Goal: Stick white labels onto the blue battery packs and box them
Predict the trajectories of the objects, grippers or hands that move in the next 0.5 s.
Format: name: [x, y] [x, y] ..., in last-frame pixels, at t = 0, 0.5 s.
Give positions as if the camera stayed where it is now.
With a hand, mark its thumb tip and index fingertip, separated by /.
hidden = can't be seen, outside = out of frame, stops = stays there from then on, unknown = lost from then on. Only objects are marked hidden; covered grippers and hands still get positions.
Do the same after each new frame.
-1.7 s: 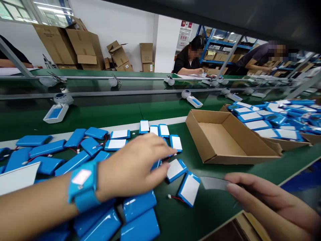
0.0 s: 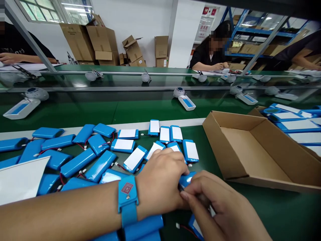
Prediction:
left hand: [190, 199]/[186, 183] [188, 180]/[188, 163]
right hand: [189, 185]/[191, 201] [205, 174]/[203, 186]

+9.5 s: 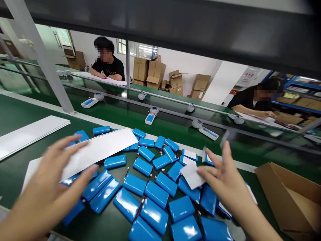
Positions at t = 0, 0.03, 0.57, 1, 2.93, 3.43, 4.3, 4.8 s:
small white label: [192, 175] [189, 170] [175, 166] [180, 168] hidden hidden hidden hidden
small white label: hidden hidden hidden hidden [244, 223] [228, 235] [225, 240] [225, 240]
bunch of white labels: [228, 137] [218, 133] [190, 129] [262, 152] outside [288, 233] outside outside
right hand: [199, 162]/[229, 143] [194, 159]/[222, 139] [178, 158]/[193, 134] [208, 169]/[241, 154] [264, 217]/outside [235, 233]/[277, 224] unknown

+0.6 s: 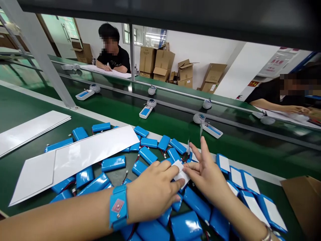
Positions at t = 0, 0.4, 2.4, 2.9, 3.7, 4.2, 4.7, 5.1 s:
small white label: [181, 174] [186, 178] hidden hidden hidden hidden hidden hidden
bunch of white labels: [202, 130] outside outside outside outside outside outside [213, 228]
left hand: [182, 199]/[185, 182] [181, 192]/[188, 182] outside/[241, 225] outside outside outside outside outside
right hand: [185, 164]/[204, 137] [225, 187]/[279, 174] outside outside unknown

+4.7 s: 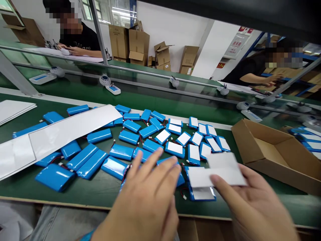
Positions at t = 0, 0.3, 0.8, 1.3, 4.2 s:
long white label backing sheet: [59, 135] [59, 135] [59, 135] [59, 135] [36, 121]
bunch of white labels: [224, 169] [181, 153] [180, 173] [170, 177] hidden
left hand: [173, 196]/[182, 171] [154, 189]/[170, 166] [150, 192]/[163, 168] [157, 205]/[171, 182] outside
right hand: [216, 172]/[227, 161] [171, 154]/[183, 147] [190, 175]/[188, 169] [177, 185]/[174, 173] unknown

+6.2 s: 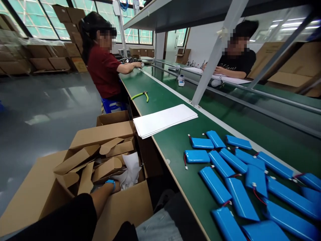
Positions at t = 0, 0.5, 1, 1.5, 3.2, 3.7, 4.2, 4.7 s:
long white label backing sheet: [198, 219] [163, 184] [163, 184] hidden hidden hidden hidden hidden

